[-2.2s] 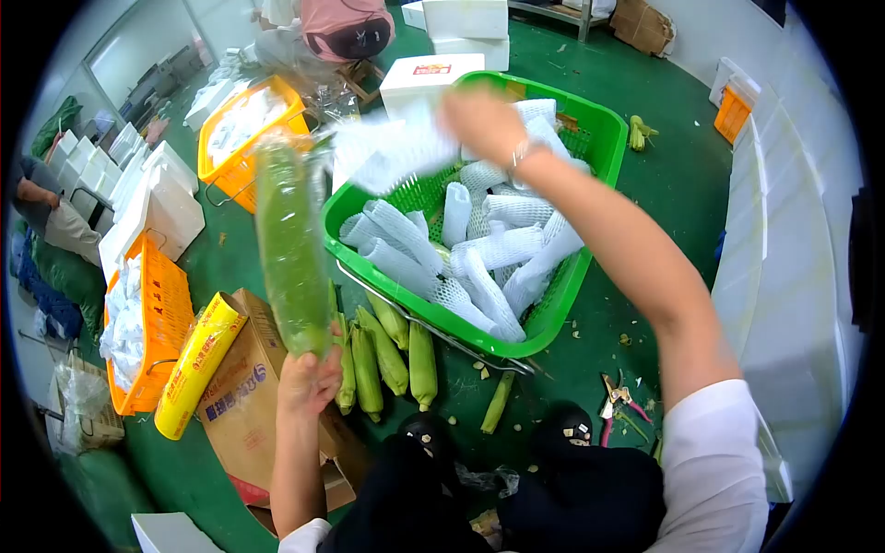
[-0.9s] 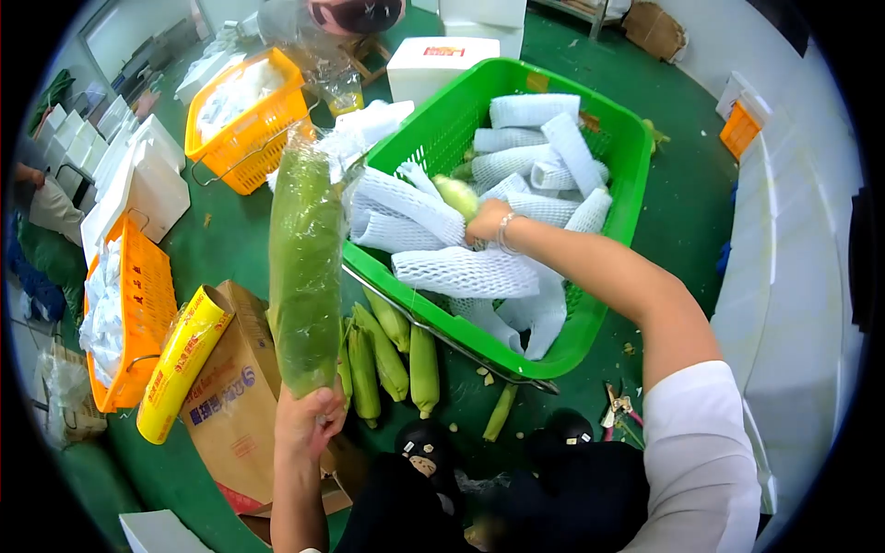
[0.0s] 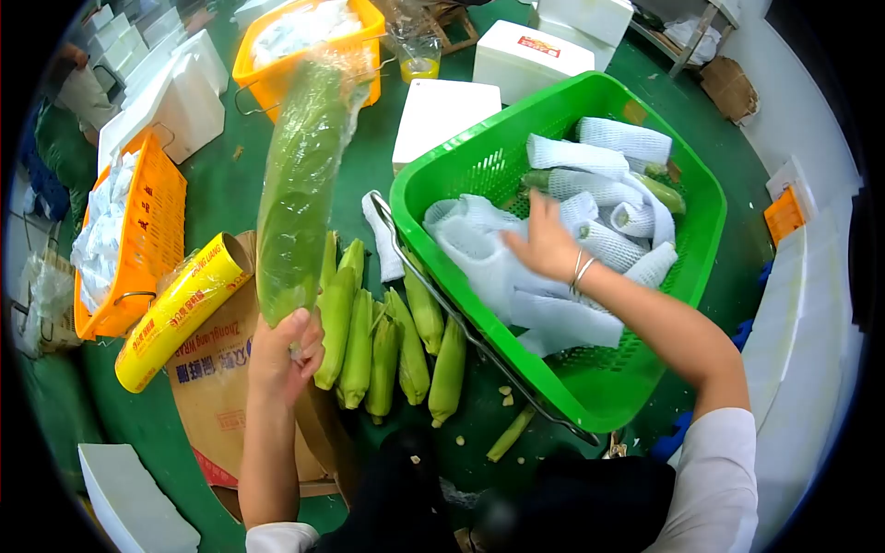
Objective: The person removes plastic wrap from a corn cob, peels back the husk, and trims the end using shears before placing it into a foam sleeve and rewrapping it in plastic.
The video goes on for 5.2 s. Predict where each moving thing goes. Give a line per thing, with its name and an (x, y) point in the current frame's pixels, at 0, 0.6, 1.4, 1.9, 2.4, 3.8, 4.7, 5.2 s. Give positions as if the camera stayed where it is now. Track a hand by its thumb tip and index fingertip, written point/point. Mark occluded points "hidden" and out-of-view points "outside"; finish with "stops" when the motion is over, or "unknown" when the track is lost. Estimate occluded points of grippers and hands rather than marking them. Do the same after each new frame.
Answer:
green corn cob in husk: (301, 194) (174, 264) (482, 350) (654, 472) (568, 544) (615, 483) (649, 504) (644, 502)
clear plastic wrap: (311, 159) (167, 266) (469, 227) (602, 303) (508, 403) (564, 423) (578, 463) (586, 497)
white foam net sleeve: (382, 232) (382, 217) (546, 243) (568, 251) (584, 257) stops
left hand: (299, 304)/(310, 287) (236, 351)/(252, 317) (459, 488)/(452, 437) (621, 549)/(616, 489) outside (598, 457)/(604, 441) (662, 480)/(660, 474) (684, 446)/(671, 453)
right hand: (520, 234)/(537, 197) (371, 208)/(387, 189) (652, 279)/(636, 241) unknown

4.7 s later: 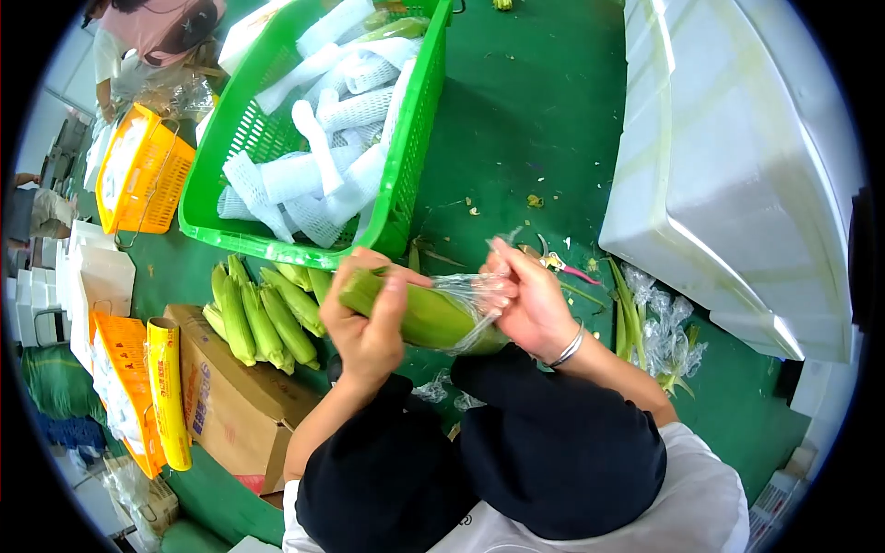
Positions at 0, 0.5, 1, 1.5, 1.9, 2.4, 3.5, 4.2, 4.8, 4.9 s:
green corn cob in husk: (419, 312) (313, 312) (284, 388) (229, 300) (267, 339) (291, 326) (309, 303) (294, 313) (287, 313) (295, 307)
clear plastic wrap: (474, 300) (593, 325) (645, 323) stops
left hand: (403, 276)/(395, 270) (182, 246)/(206, 254) (194, 302)/(215, 290) (299, 372)/(235, 267) (324, 329)/(276, 293) (330, 320)/(278, 287) (273, 292)/(283, 286) (244, 295)/(258, 288) (221, 304)/(234, 294) (239, 309)/(251, 302)
right hand: (502, 239)/(509, 274) (710, 361)/(701, 367) (491, 403)/(471, 285) (305, 366)/(260, 304) (262, 360)/(318, 378) (310, 336)/(329, 346) (332, 270)/(339, 294) (340, 283)/(351, 296) (358, 268)/(361, 278) (361, 264)/(369, 257)

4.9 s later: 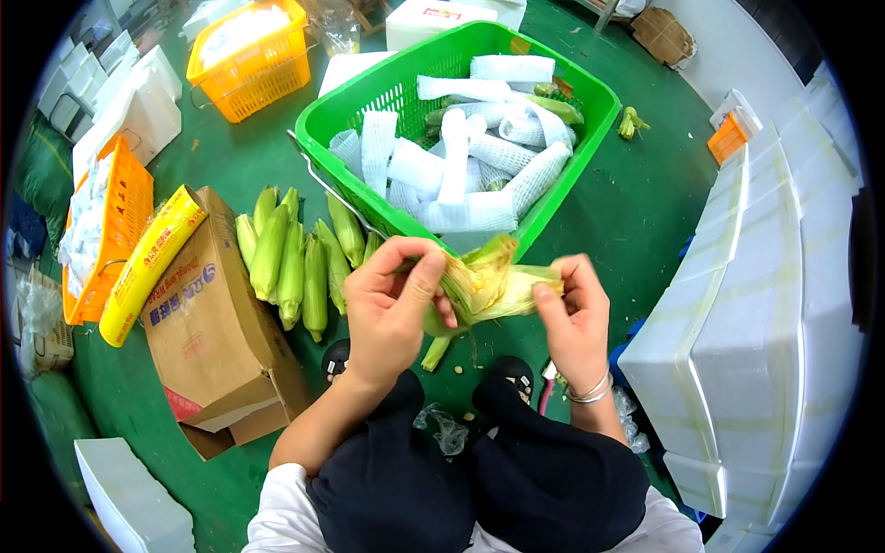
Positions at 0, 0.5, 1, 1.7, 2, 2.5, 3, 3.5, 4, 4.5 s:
green corn cob in husk: (474, 288) (487, 309) (505, 308) (527, 286) (549, 276) (597, 303) (598, 296) (596, 315) (562, 318) (598, 270)
left hand: (437, 258)/(445, 259) (448, 267)/(455, 268) (431, 253)/(447, 255) (478, 270)/(475, 262) (489, 280)/(489, 271) (509, 339)/(511, 333) (553, 333)/(573, 279) (591, 346)/(588, 301) (574, 296)/(574, 290) (431, 161)/(444, 163)
right hand: (540, 286)/(546, 284) (526, 283)/(521, 289) (557, 281)/(537, 290) (569, 273)/(546, 282) (591, 267)/(574, 266) (633, 299)/(625, 293) (630, 294)/(622, 290) (622, 312)/(607, 320) (521, 381)/(534, 314) (601, 277)/(577, 278)

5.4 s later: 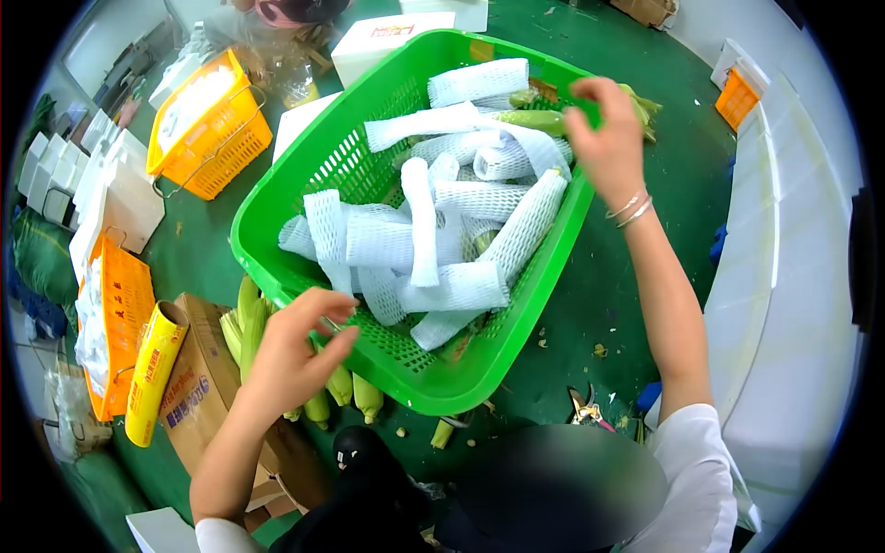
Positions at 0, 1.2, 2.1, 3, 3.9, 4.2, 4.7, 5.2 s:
green corn cob in husk: hidden hidden (323, 355) (192, 214) (158, 213) (85, 263) (140, 266) (166, 295)
white foam net sleeve: hidden hidden (274, 472) (122, 480) outside stops
clear plastic wrap: hidden hidden (268, 297) (134, 149) (131, 180) (50, 198) (71, 237) (121, 214)
left hand: (351, 332)/(352, 306) (334, 316)/(329, 315) (240, 335)/(272, 298) (141, 126)/(176, 127) (101, 129)/(135, 127) (26, 270)/(73, 183) (161, 267)/(127, 216) (211, 334)/(155, 247)
right hand: (575, 114)/(581, 89) (419, 278)/(404, 269) (354, 424)/(370, 317) (220, 349)/(232, 266) (219, 327)/(211, 249) (197, 408)/(177, 298) (55, 348)/(60, 279) (131, 170)/(135, 205)

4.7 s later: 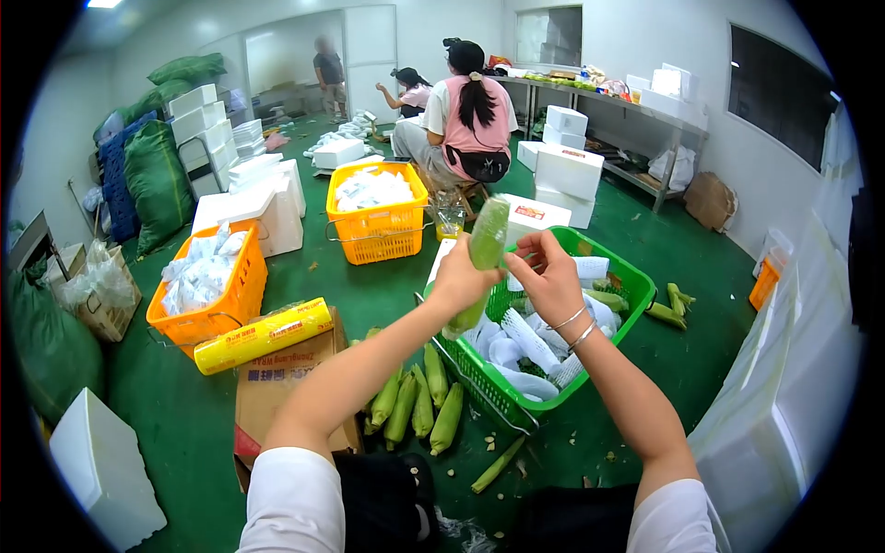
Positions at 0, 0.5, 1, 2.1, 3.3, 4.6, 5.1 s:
green corn cob in husk: (478, 265) (494, 280) (486, 317) (485, 349) (484, 396) (605, 400) (546, 430)
clear plastic wrap: (487, 238) (512, 249) (500, 297) (503, 325) (494, 372) (600, 425) (552, 409)
left hand: (504, 271)/(478, 247) (523, 293)/(490, 264) (517, 328)/(497, 286) (516, 359)/(505, 335) (499, 377)/(503, 364) (553, 438)/(541, 444) (563, 421)/(564, 410)
right hand: (511, 258)/(521, 250) (544, 248)/(538, 254) (508, 265)/(506, 244) (513, 294)/(501, 274) (506, 383)/(515, 361) (634, 423)/(571, 444) (562, 424)/(551, 421)

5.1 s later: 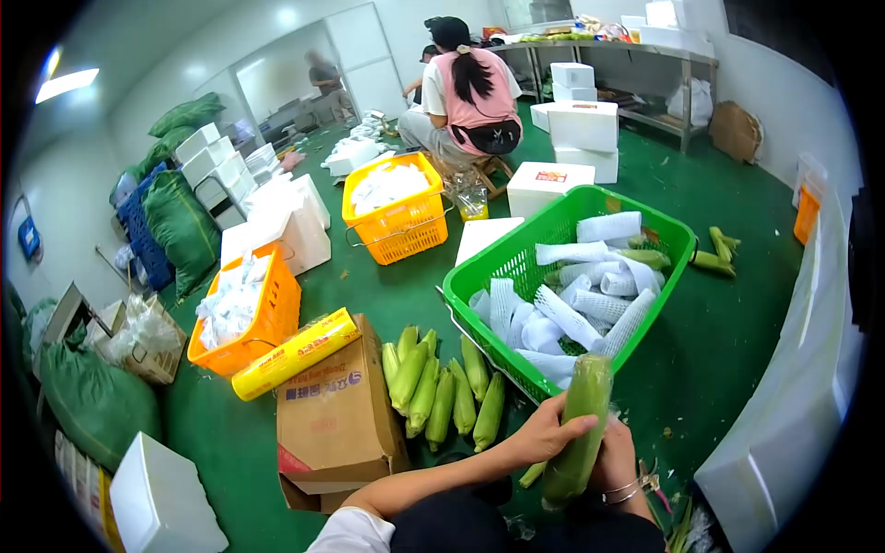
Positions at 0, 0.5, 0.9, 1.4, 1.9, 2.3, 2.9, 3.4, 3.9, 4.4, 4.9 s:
green corn cob in husk: (578, 429) (578, 443) (577, 457) (567, 472) (558, 454) (553, 428) (478, 371) (491, 354) (559, 385) (565, 406) (569, 414)
clear plastic wrap: (584, 404) (598, 402) (617, 430) (598, 442) (573, 461) (575, 465) hidden hidden hidden hidden hidden
left hand: (593, 420)/(597, 404) (577, 398)/(600, 412) (595, 426)/(604, 433) (589, 479)/(593, 453) (565, 433)/(583, 437) (540, 381)/(562, 396) (411, 327)/(451, 330) (444, 292)/(474, 301) (580, 407)/(580, 368) (569, 425)/(565, 390) (578, 448)/(582, 403)
right hand: (599, 418)/(587, 415) (652, 389)/(636, 411) (650, 400)/(643, 399) (598, 446)/(591, 452) (564, 474)/(583, 472) (592, 485)/(607, 491) unknown

